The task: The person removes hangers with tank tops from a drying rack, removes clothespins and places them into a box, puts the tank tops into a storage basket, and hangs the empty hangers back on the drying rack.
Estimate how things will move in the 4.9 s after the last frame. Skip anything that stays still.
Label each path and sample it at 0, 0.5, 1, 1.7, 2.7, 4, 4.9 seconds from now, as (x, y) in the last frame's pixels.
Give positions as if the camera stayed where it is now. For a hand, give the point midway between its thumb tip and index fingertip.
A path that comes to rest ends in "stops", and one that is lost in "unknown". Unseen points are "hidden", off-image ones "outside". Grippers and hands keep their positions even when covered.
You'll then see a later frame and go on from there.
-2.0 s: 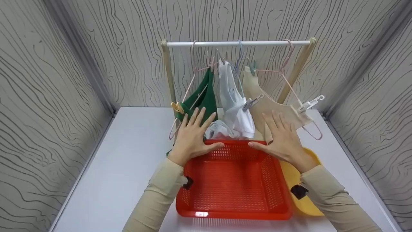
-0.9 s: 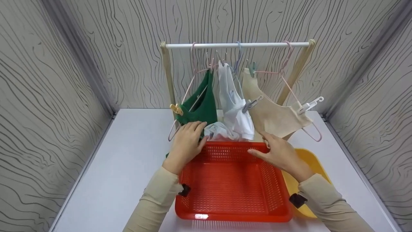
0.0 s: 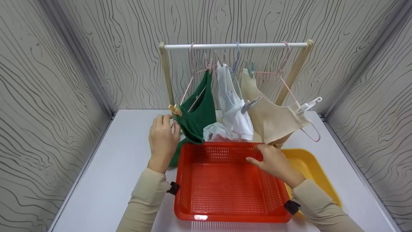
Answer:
green tank top: (198, 116) (198, 116) (197, 117) (196, 115) (190, 113) (190, 119) (190, 122)
pink hanger: (194, 75) (194, 75) (194, 73) (191, 69) (183, 60) (188, 67) (190, 70)
pink clothespin: (210, 66) (210, 66) (210, 65) (207, 61) (202, 53) (209, 56) (214, 59)
yellow clothespin: (175, 110) (175, 110) (174, 109) (170, 105) (159, 102) (164, 113) (164, 118)
left hand: (179, 125) (183, 125) (182, 123) (178, 122) (169, 119) (175, 130) (176, 134)
right hand: (255, 160) (252, 162) (247, 166) (245, 167) (231, 166) (197, 142) (201, 129)

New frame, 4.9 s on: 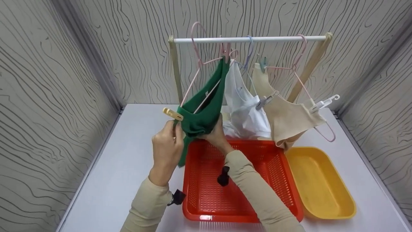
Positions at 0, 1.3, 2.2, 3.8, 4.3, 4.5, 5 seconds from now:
green tank top: (202, 120) (200, 121) (203, 119) (212, 121) (214, 118) stops
pink hanger: (201, 65) (197, 70) (192, 67) (191, 83) (190, 80) (189, 77) (189, 75)
pink clothespin: (226, 53) (223, 57) (221, 52) (217, 67) (217, 63) (218, 60) (220, 57)
yellow clothespin: (173, 114) (171, 117) (167, 118) (170, 130) (169, 128) stops
left hand: (185, 131) (183, 135) (180, 135) (184, 144) stops

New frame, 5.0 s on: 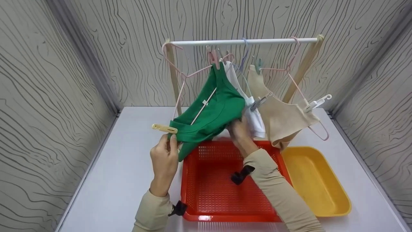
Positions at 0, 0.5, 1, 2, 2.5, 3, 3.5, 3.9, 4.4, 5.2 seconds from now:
green tank top: (212, 120) (213, 125) (222, 131) (217, 138) (210, 147) (209, 157) (209, 161) (208, 163) (208, 167) (212, 175)
pink hanger: (186, 77) (187, 77) (191, 79) (184, 88) (182, 95) (185, 103) (186, 110) (184, 113) (180, 117) (194, 131)
pink clothespin: (216, 59) (219, 58) (223, 61) (216, 69) (215, 77) (218, 87) (223, 94) (223, 97) (221, 99) (245, 123)
yellow clothespin: (165, 128) (166, 128) (168, 130) (160, 138) (157, 142) (158, 149) (155, 153) (152, 156) (145, 161) (153, 165)
left hand: (180, 142) (183, 142) (184, 144) (176, 151) (173, 155) (173, 161) (170, 163) (167, 165) (161, 170) (167, 176)

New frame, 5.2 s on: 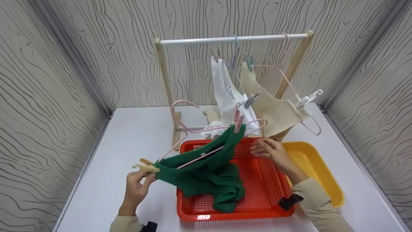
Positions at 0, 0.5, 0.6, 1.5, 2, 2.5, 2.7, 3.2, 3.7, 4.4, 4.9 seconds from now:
green tank top: (207, 174) (214, 177) (215, 177) (218, 175) stops
pink hanger: (187, 131) (211, 136) (216, 137) (235, 137) stops
pink clothespin: (238, 121) (258, 134) (261, 137) (275, 143) (279, 144) (282, 144) (283, 144) (287, 141) (291, 140) (303, 150) (301, 169)
yellow clothespin: (147, 166) (164, 160) (169, 158) (186, 151) (189, 148) stops
left hand: (162, 177) (176, 172) (180, 171) (195, 164) stops
right hand: (261, 148) (285, 139) (286, 139) (283, 147) (285, 149) (288, 150) (289, 149) (295, 146) (297, 146) (307, 155) (302, 173)

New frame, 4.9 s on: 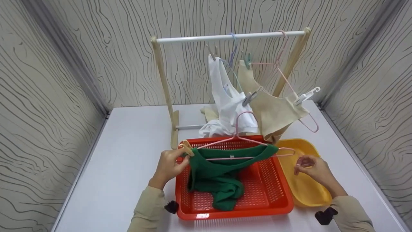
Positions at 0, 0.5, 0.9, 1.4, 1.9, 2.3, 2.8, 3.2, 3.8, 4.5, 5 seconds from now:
pink clothespin: (299, 166) (294, 183) (295, 188) (291, 186) stops
right hand: (301, 170) (297, 188) (297, 191) (296, 181) (285, 174) (270, 173) (252, 174) (239, 173) (222, 167) (201, 155) (192, 153)

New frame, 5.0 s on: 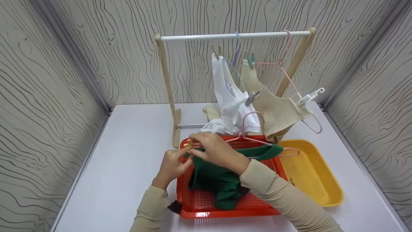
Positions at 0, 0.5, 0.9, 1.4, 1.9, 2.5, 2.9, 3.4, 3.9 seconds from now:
yellow clothespin: (189, 145) (189, 145) (189, 145) (189, 144) (189, 143) (189, 148) (195, 153) (210, 161) (229, 162)
right hand: (194, 151) (193, 152) (194, 152) (193, 152) (192, 149) (193, 154) (198, 159) (212, 167) (231, 168)

